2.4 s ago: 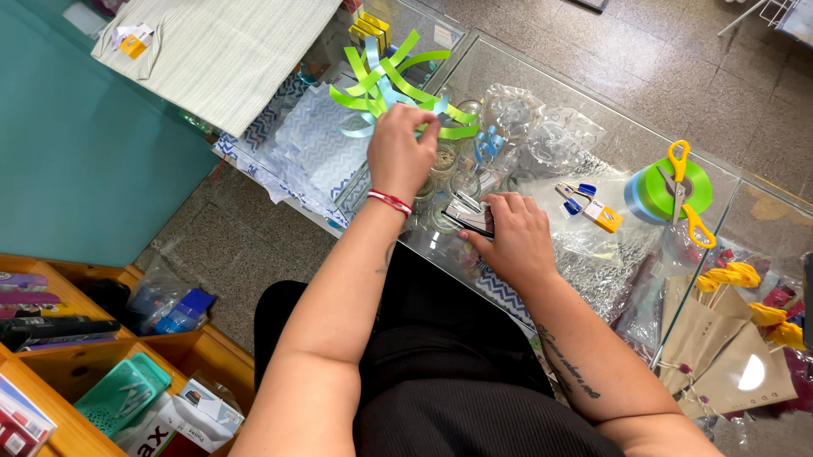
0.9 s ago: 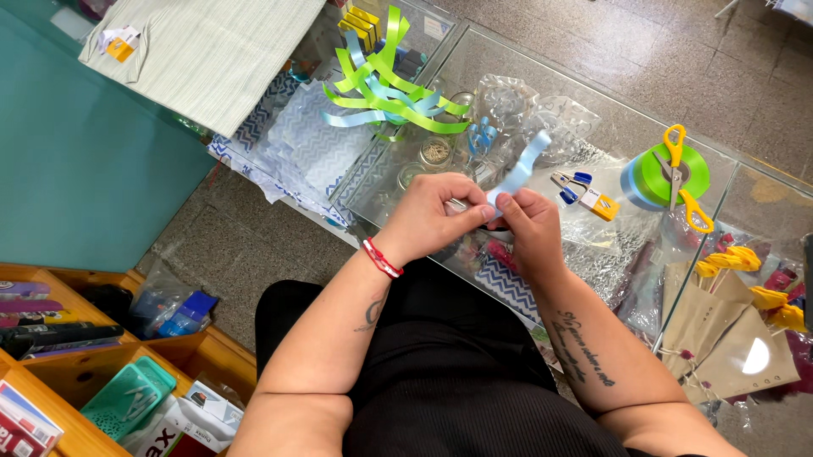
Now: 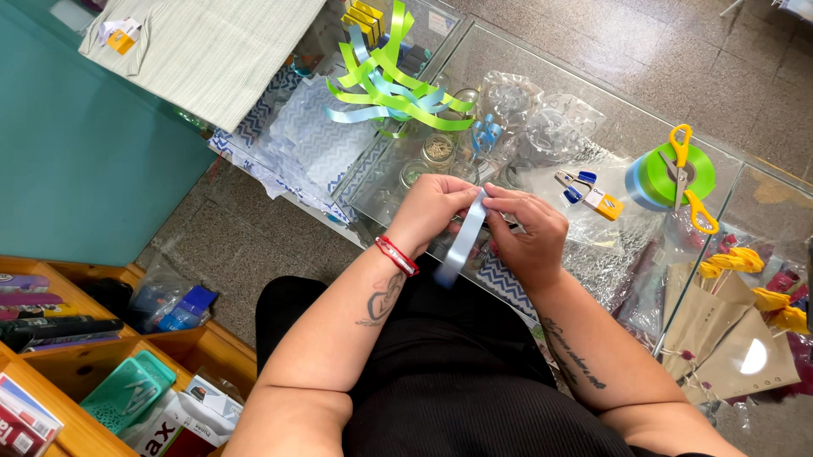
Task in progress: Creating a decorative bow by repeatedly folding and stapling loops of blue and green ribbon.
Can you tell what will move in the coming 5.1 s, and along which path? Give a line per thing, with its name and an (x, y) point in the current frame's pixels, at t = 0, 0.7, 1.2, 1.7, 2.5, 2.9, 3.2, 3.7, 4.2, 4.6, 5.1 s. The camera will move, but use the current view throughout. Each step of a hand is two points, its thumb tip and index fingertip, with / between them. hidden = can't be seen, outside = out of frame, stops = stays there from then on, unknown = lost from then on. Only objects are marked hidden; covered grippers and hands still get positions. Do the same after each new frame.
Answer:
light blue ribbon strip: (466, 232) (503, 188) (504, 190) (499, 195) (485, 212) (486, 222) (496, 223) (483, 204) (483, 201) (485, 205) (480, 197)
left hand: (481, 193)/(483, 197) (493, 198)/(494, 193) (490, 204)/(495, 205) (487, 201)/(494, 195) (474, 206)/(475, 214) (476, 224)/(476, 222) (485, 232)/(487, 228) (471, 204)/(468, 205) (467, 203)/(469, 200) (472, 208)/(473, 202) (467, 202)/(469, 200)
right hand: (485, 203)/(483, 200) (500, 197)/(505, 193) (503, 197)/(508, 195) (493, 202)/(506, 198) (485, 211)/(491, 217) (491, 206)/(493, 207) (496, 200)/(493, 201) (486, 203)/(479, 197) (490, 207)/(489, 181) (486, 209)/(501, 164) (485, 214)/(499, 169)

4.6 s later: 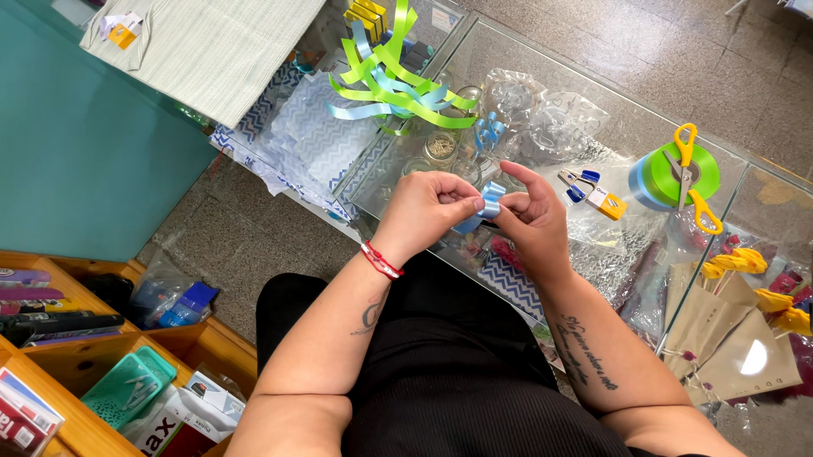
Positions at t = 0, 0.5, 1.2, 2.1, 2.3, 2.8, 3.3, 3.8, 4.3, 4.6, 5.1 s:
light blue ribbon strip: (489, 203) (484, 195) (493, 191) (485, 198) (486, 200) (489, 203) (486, 205) (484, 207) (483, 208) (467, 192) (437, 172)
black and chrome stapler: (491, 211) (491, 211) (491, 211) (491, 211) (491, 211) (491, 211) (491, 211) (491, 211) (491, 211) (491, 211) (475, 205)
left hand: (475, 206)/(477, 200) (471, 200)/(473, 198) (484, 182)/(489, 176) (473, 194)/(477, 190) (473, 199)/(473, 193) (479, 203)/(477, 197) (473, 204)/(476, 199) (471, 206)/(476, 202) (474, 209)/(477, 203) (458, 194)/(461, 187) (437, 172)/(436, 166)
right hand: (490, 207)/(506, 162) (489, 212)/(503, 167) (501, 200)/(484, 204) (499, 201)/(489, 201) (496, 205)/(490, 203) (494, 205)/(486, 204) (492, 206)/(486, 205) (489, 203)/(486, 199) (488, 203)/(487, 198) (483, 203)/(488, 178) (468, 225)/(492, 187)

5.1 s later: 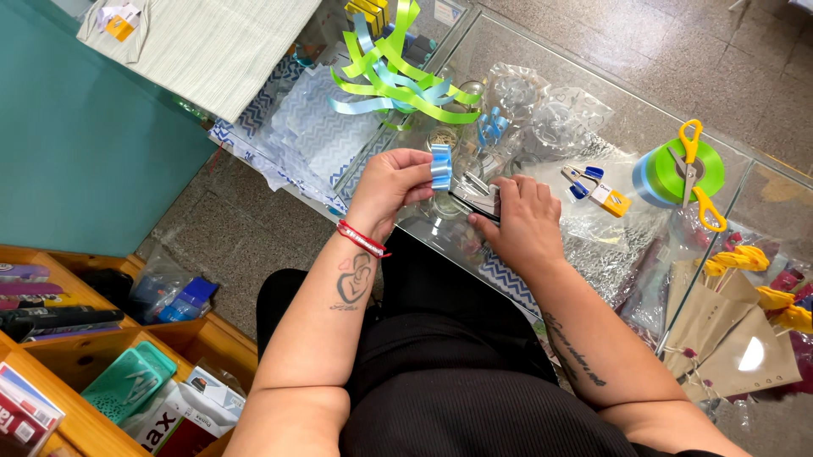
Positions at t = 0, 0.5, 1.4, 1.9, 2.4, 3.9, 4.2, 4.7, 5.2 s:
light blue ribbon strip: (441, 166) (437, 172) (442, 209) (420, 187) (412, 167) (513, 126) stops
green ribbon strip: hidden hidden hidden hidden hidden hidden (340, 87) (315, 75) (325, 80)
black and chrome stapler: (480, 199) (475, 196) (470, 223) (464, 212) (473, 210) (466, 222) (465, 225) (463, 230) (501, 233)
left hand: (440, 166)/(439, 161) (435, 172)/(436, 162) (431, 210)/(440, 202) (419, 188)/(421, 180) (412, 166)/(424, 163) (386, 140)/(394, 133) (375, 136)/(384, 133) (330, 81)/(297, 59) (384, 113)/(397, 102)
right hand: (471, 220)/(495, 182) (472, 214)/(482, 181) (456, 242)/(471, 212) (456, 233)/(469, 196) (465, 232)/(478, 197) (462, 237)/(473, 198) unknown

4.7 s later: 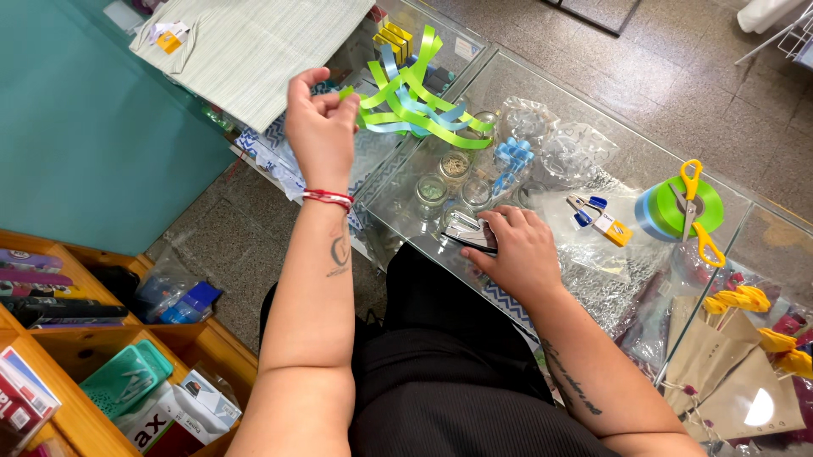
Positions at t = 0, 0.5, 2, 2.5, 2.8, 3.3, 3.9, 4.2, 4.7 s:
green ribbon strip: (346, 94) (357, 97) (552, 204) (497, 262) (489, 261) (517, 206) (517, 213) (512, 214) (508, 219)
black and chrome stapler: (473, 234) (508, 225) stops
left hand: (358, 100)/(331, 79) (406, 130)/(419, 120) (483, 221)/(502, 197) (485, 212)/(497, 179) (489, 207)/(492, 169) (510, 214)/(526, 172) (508, 211)/(519, 178) (496, 200)/(496, 211) (501, 220)/(505, 226)
right hand: (464, 251)/(482, 216) (465, 236)/(478, 206) (514, 213)/(515, 209) (491, 226)/(490, 225) (493, 224)/(487, 227) (514, 215)/(519, 212) (515, 218)/(525, 219) (517, 217)/(530, 220) (501, 233)/(515, 231)

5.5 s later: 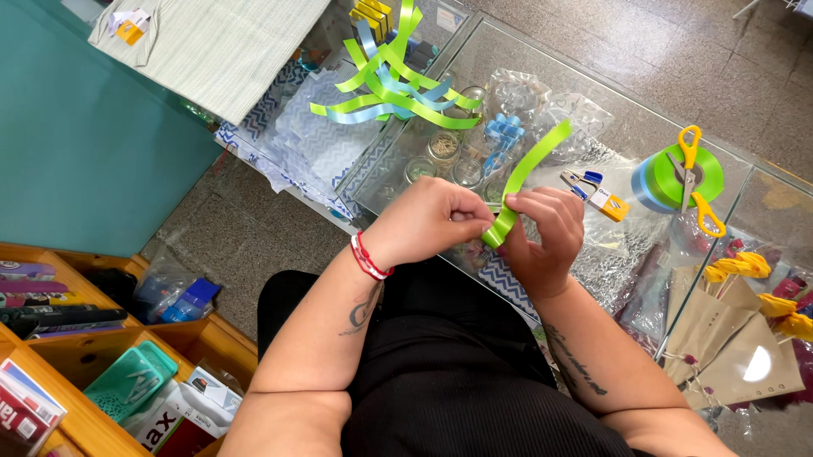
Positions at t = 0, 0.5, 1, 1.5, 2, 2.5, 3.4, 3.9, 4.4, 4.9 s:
green ribbon strip: (506, 213) (491, 206) (486, 204) (493, 202) (484, 185) (478, 179) (484, 205) stops
left hand: (482, 226)/(490, 230) (480, 204)/(486, 200) (475, 196)/(480, 192) (482, 203)/(483, 197) (474, 195)/(473, 190) (471, 176)/(467, 172) (473, 210)/(472, 204) (477, 209)/(473, 202) (479, 212)/(480, 201) (474, 204)/(474, 196)
right hand: (503, 205)/(507, 203) (506, 201)/(502, 195) (500, 206)/(530, 158) (502, 209)/(531, 159) (505, 202)/(518, 163) (504, 202)/(477, 203) (493, 205)/(477, 224) (492, 202)/(487, 200) stops

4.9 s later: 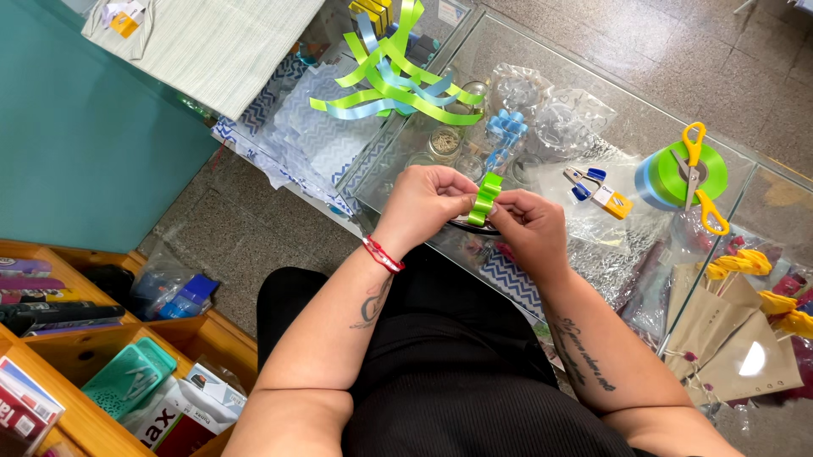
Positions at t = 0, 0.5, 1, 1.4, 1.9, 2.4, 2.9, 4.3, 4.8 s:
green ribbon strip: (485, 199) (487, 201) (483, 199) (462, 182) (432, 169) (434, 193) (437, 205) (444, 198) (438, 201)
black and chrome stapler: (479, 225) (479, 225) (479, 225) (463, 217) (469, 201) (466, 213) (464, 222) (466, 220) (458, 222)
left hand: (477, 200)/(476, 192) (477, 206)/(480, 194) (477, 203)/(479, 194) (460, 184)/(459, 175) (430, 174)/(428, 164) (421, 195)/(429, 184) (424, 205)/(436, 197) (433, 200)/(436, 189) (427, 201)/(432, 199)
right hand: (491, 202)/(489, 196) (493, 203)/(491, 202) (492, 201)/(490, 198) (459, 226)/(472, 185) (457, 224)/(486, 191) (458, 237)/(471, 205) (454, 244)/(468, 211) (451, 237)/(470, 201) (450, 242)/(464, 202)

